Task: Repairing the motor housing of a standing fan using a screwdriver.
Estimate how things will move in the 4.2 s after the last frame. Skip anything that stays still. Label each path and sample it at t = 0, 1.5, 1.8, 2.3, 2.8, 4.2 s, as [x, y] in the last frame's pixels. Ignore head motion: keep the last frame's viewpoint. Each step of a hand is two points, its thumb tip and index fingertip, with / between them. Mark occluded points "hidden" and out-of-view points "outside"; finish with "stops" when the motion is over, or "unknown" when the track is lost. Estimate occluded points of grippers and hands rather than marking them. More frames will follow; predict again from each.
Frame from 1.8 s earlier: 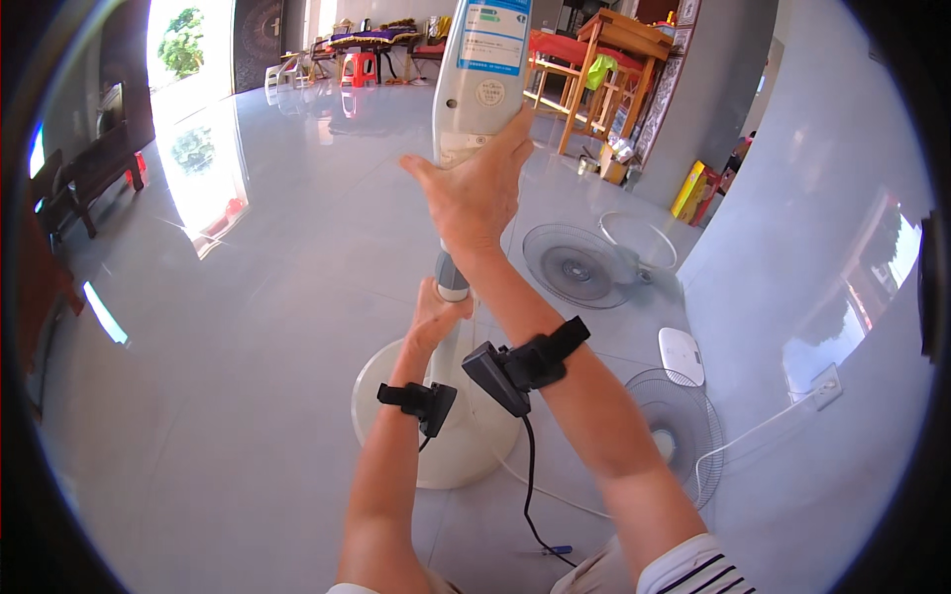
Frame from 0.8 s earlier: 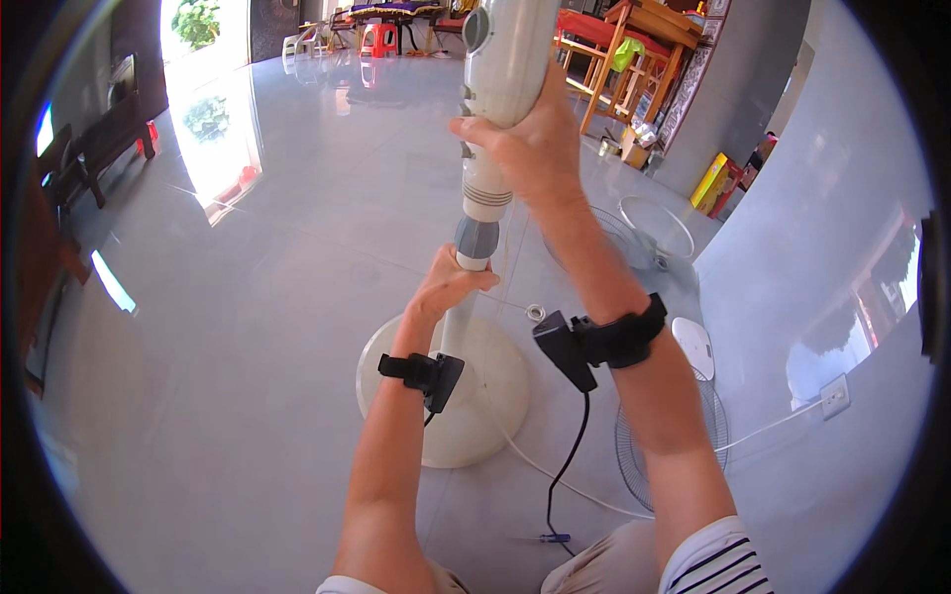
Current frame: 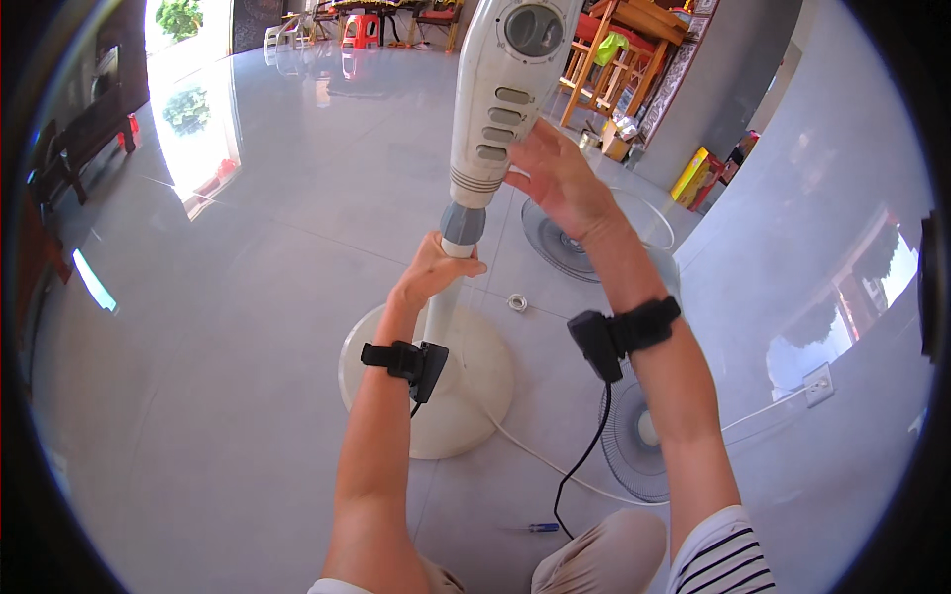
right hand: [507, 154]/[490, 119] [488, 103]/[517, 70] [487, 115]/[514, 69] [477, 121]/[510, 75] [470, 130]/[504, 84] [455, 127]/[517, 92]

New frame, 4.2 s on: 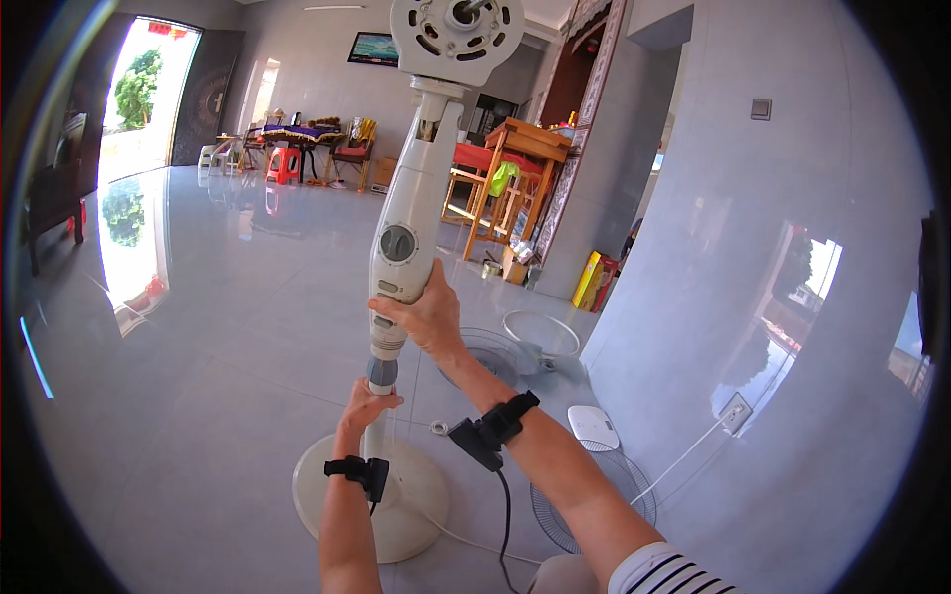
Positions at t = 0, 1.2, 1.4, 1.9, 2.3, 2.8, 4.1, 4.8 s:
white standing fan: [392, 304] [395, 292] [398, 289] [391, 294] [391, 300] [389, 302] [367, 306] [323, 312]
right hand: [372, 303]/[412, 270] [371, 310]/[412, 274] [370, 304]/[412, 271] [371, 303]/[411, 278] [372, 305]/[409, 276] [376, 302]/[407, 277] [416, 393]/[431, 349] [534, 589]/[539, 590]

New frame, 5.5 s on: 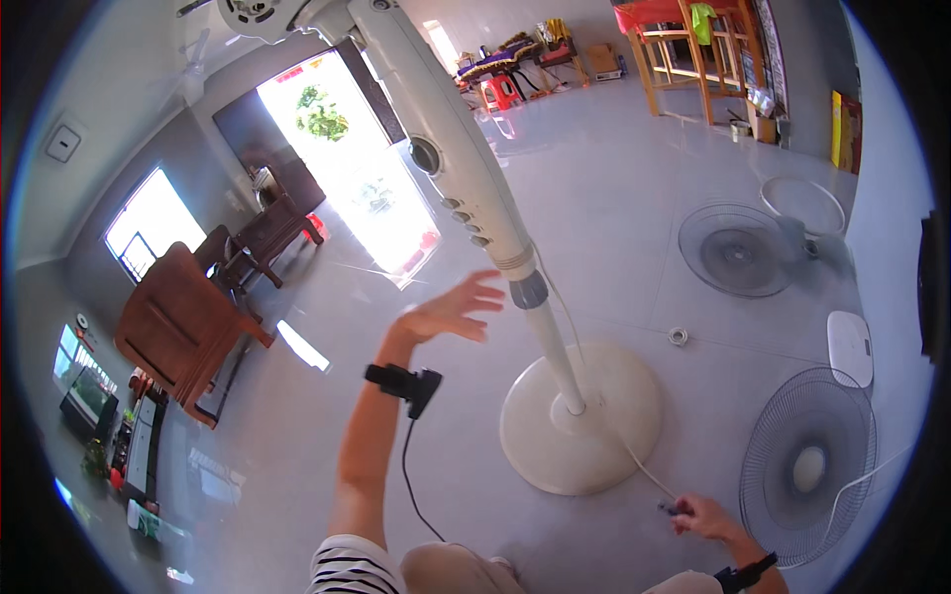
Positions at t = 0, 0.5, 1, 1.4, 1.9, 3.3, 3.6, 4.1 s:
white standing fan: [480, 208] [482, 222] [507, 227] [514, 228] stops
blue-handled screwdriver: [672, 508] [657, 269] [691, 258] [504, 104] outside [242, 46] outside outside
left hand: [482, 335]/[495, 273] [440, 123]/[455, 112] [493, 135]/[492, 122] [500, 134]/[499, 118] [501, 129]/[498, 109] [498, 140]/[496, 127] [495, 131]/[494, 120] [496, 128]/[494, 117]
right hand: [673, 522]/[676, 514] [682, 321]/[689, 306] [745, 354]/[771, 318] [648, 248]/[684, 194] [364, 8]/outside [358, 95]/[377, 65] outside [359, 29]/outside

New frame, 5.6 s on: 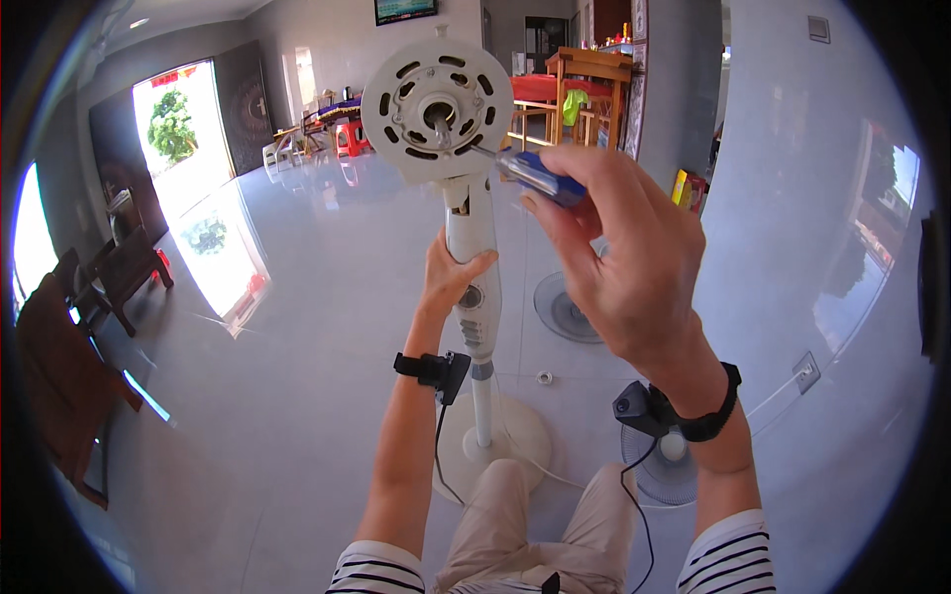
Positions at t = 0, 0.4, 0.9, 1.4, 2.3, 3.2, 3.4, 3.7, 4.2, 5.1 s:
blue-handled screwdriver: [523, 169] [524, 160] [522, 172] [515, 169] [485, 183] [512, 196] [505, 191] [491, 192] [478, 221] [446, 177]
right hand: [537, 202]/[551, 168] [540, 187]/[554, 161] [532, 190]/[561, 174] [518, 184]/[535, 162] [499, 219]/[512, 193] [539, 247]/[560, 219] [530, 240]/[550, 211] [513, 234]/[530, 214] [525, 261]/[550, 238] [453, 239]/[459, 203]

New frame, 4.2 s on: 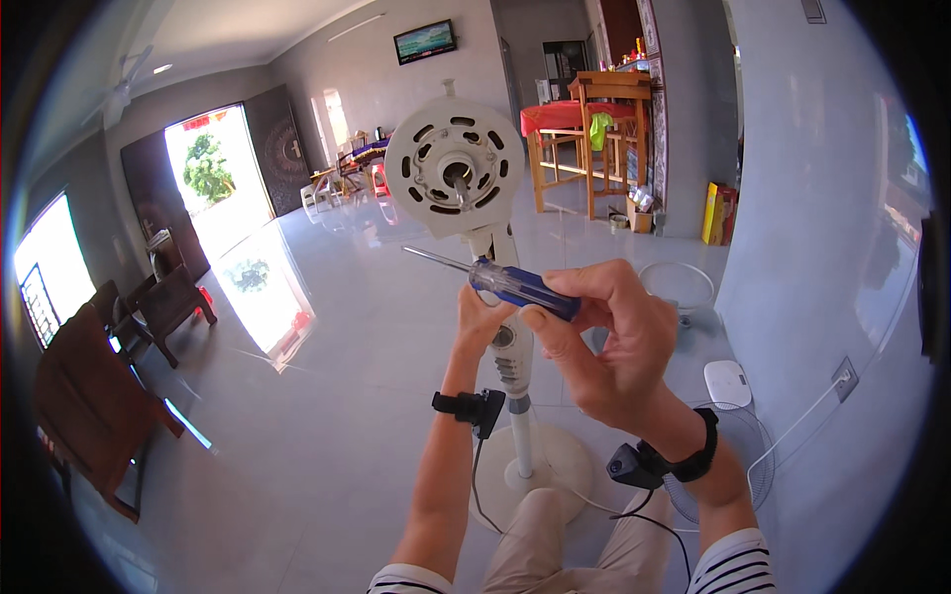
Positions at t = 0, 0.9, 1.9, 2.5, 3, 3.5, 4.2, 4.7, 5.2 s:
blue-handled screwdriver: [487, 276] [460, 235] [518, 236] [497, 226] [491, 236] [592, 219] [477, 333] [535, 275] [595, 227]
left hand: [521, 296]/[506, 269] [520, 289]/[507, 271] [517, 287]/[503, 268] [523, 270]/[507, 249] [514, 305]/[498, 280] [515, 292]/[501, 276] [514, 294]/[497, 278] [518, 293]/[502, 270] [526, 293]/[508, 271]
right hand: [533, 310]/[554, 287] [472, 290]/[472, 259] [522, 284]/[546, 263] [497, 280]/[513, 258] [502, 308]/[510, 260] [620, 288]/[620, 234] [531, 349]/[521, 308] [573, 311]/[567, 270] [630, 264]/[628, 229]

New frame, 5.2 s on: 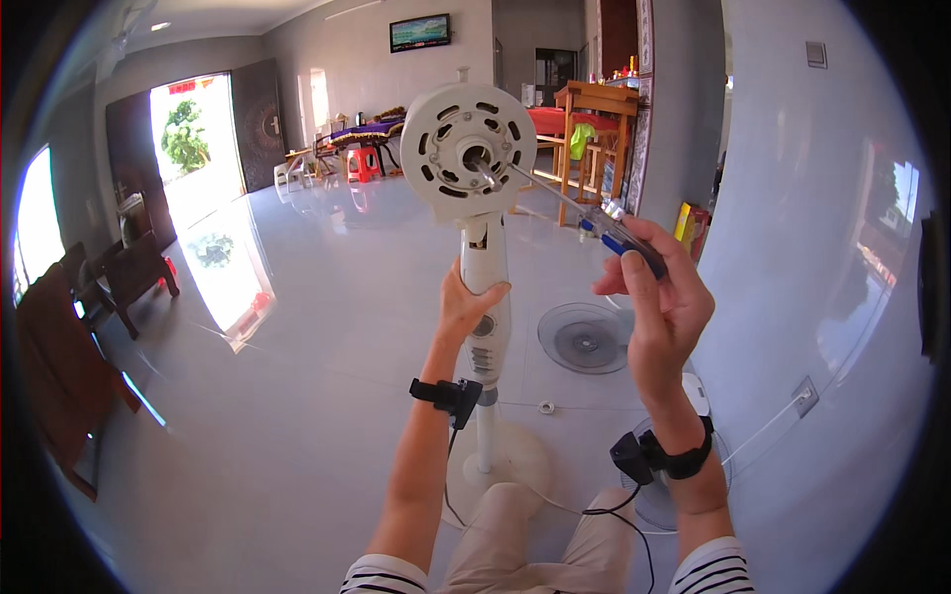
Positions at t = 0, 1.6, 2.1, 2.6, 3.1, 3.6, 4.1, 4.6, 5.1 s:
blue-handled screwdriver: [597, 223] [613, 216] [603, 210] [685, 243] [704, 373] [667, 412] [651, 439] [665, 458] [673, 467]
left hand: [505, 286]/[487, 264] [516, 284]/[495, 260] [518, 287]/[494, 262] [508, 278]/[489, 258] [491, 356]/[485, 311] [490, 350]/[485, 317] [485, 361]/[483, 331] [486, 355]/[482, 317] [483, 380]/[478, 332]
right hand: [627, 259]/[626, 228] [649, 248]/[649, 209] [635, 235]/[631, 200] [709, 285]/[714, 246] [722, 398]/[724, 374] [679, 430]/[681, 412] [662, 454]/[663, 441] [666, 471]/[670, 459] [680, 478]/[682, 466]

